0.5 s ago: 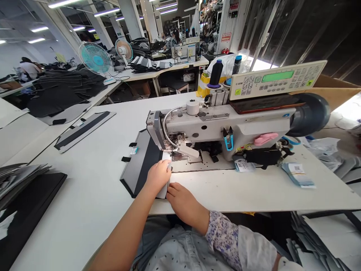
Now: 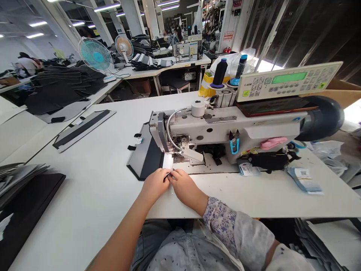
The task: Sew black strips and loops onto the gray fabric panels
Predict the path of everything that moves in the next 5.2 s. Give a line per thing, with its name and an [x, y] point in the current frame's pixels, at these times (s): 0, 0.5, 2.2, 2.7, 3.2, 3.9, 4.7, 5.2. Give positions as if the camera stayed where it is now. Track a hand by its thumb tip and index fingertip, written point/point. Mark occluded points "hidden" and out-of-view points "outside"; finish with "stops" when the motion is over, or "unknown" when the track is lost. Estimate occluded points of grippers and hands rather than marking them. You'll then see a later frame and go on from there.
gray panel with black strip, loops and label: [149, 152] [150, 142] [98, 137] [72, 137] stops
gray fabric panel: hidden hidden outside outside [79, 219] [142, 175] [144, 172] [144, 149]
left hand: [164, 178]/[170, 173] [166, 165]/[170, 162] outside unknown
right hand: [174, 183]/[168, 182] [174, 169]/[170, 165] unknown

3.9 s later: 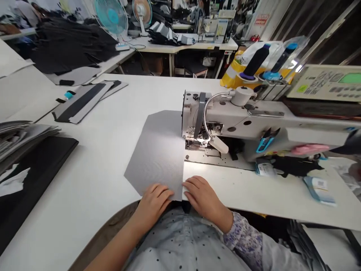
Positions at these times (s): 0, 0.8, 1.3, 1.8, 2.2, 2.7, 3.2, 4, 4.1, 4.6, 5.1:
gray fabric panel: [158, 154] [159, 152] [164, 129] [167, 118] [166, 115] [166, 116] [154, 126] [137, 164] [137, 163] [138, 167] [145, 173]
black fabric strip: hidden hidden hidden hidden hidden hidden hidden hidden hidden [29, 184] outside
left hand: [170, 201]/[173, 197] [172, 194]/[175, 196] [178, 162]/[182, 161] [180, 147]/[183, 148] [181, 144]/[183, 145] [180, 144]/[184, 145] [165, 152]/[163, 155] [184, 153]/[188, 148] [184, 153]/[188, 147] [180, 153]/[183, 146] [39, 178]/[23, 175]
right hand: [186, 193]/[180, 186] [186, 194]/[185, 198] [188, 164]/[186, 164] [189, 151]/[187, 148] [189, 151]/[188, 145] [189, 151]/[188, 146] [190, 150]/[190, 151] [188, 153]/[189, 158] [188, 153]/[190, 159] [186, 154]/[191, 161] [185, 159]/[193, 164]

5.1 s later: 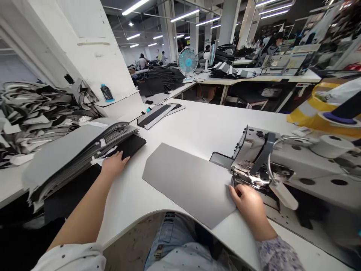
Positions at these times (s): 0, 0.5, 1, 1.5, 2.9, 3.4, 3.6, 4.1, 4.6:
gray fabric panel: [189, 183] [186, 181] [178, 184] [178, 180] [180, 184] [181, 178] [183, 175] [188, 164] [191, 158]
black fabric strip: [96, 173] [136, 171] [183, 169] [186, 163] [188, 165] [192, 162] [194, 159] [197, 149] [200, 143]
right hand: [229, 187]/[238, 197] [229, 186]/[237, 197] [233, 183]/[237, 191] [233, 180]/[234, 187] [196, 212]/[194, 207] [237, 180]/[233, 177] [235, 183]/[231, 180] [237, 182]/[233, 180] [236, 179]/[234, 174]

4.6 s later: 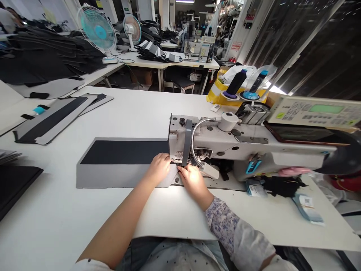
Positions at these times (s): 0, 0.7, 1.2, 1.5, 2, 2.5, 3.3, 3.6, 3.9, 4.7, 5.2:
gray fabric panel: [129, 170] [117, 208] [115, 223] [116, 223] [119, 200] [122, 192] [119, 216] [122, 222] [124, 227] [151, 211] [146, 210]
black fabric strip: [129, 152] [115, 181] [111, 196] [112, 196] [116, 179] [117, 170] [112, 197] [115, 202] [116, 206] [133, 195] [131, 193]
small black loop: hidden hidden hidden hidden hidden hidden hidden hidden hidden [222, 172] [197, 179]
left hand: [167, 163]/[172, 162] [167, 178]/[167, 176] [172, 176]/[176, 169] [174, 184]/[181, 176] [167, 173]/[179, 171] [167, 164]/[175, 167] [167, 172]/[168, 167] [169, 173]/[169, 167] [169, 175]/[171, 167] [171, 165]/[171, 163] [185, 184]/[184, 172]
right hand: [180, 172]/[178, 167] [177, 170]/[181, 170] [176, 178]/[175, 174] [178, 185]/[176, 183] [220, 180]/[218, 176] [220, 175]/[219, 171] [230, 177]/[227, 171] [227, 176]/[225, 170] [226, 176]/[225, 170] [225, 175]/[224, 171] [203, 178]/[202, 173]

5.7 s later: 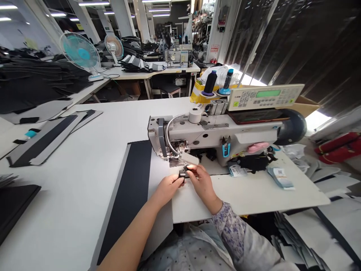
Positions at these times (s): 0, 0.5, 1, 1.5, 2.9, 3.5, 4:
gray fabric panel: [144, 205] [148, 196] [148, 196] [148, 196] [142, 203] [142, 202] [142, 191]
black fabric strip: [128, 196] [133, 187] [133, 187] [133, 187] [129, 194] [130, 193] [131, 182]
blue thread snips: [226, 148] [221, 148] [201, 172] [217, 165] [221, 154] stops
small black loop: [184, 172] [187, 168] [191, 168] [197, 176] [167, 169] [169, 164] hidden
left hand: [182, 178]/[183, 186] [184, 170]/[185, 176] [188, 168]/[188, 174] [196, 176]/[196, 180] [160, 172]/[161, 174] [160, 171]/[167, 167] [160, 161]/[161, 164]
right hand: [190, 172]/[187, 169] [218, 151]/[217, 150] [200, 174]/[199, 165] [216, 165]/[218, 154] [170, 171]/[170, 172] [174, 165]/[171, 164] unknown

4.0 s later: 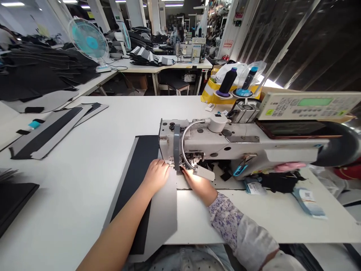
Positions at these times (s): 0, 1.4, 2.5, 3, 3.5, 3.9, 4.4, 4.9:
gray fabric panel: [147, 199] [148, 195] [146, 182] [150, 181] [151, 183] [148, 182] [148, 182] [151, 169]
black fabric strip: [135, 188] [136, 186] [136, 176] [138, 177] [139, 178] [138, 176] [138, 175] [141, 165]
small black loop: hidden hidden hidden [207, 184] [185, 188] [175, 175] [177, 169] hidden
left hand: [168, 167]/[169, 169] [172, 172]/[170, 176] [168, 165]/[169, 167] [181, 189]/[184, 184] [186, 190]/[184, 193] [169, 180]/[171, 181] [168, 178]/[175, 173] [166, 177]/[171, 174]

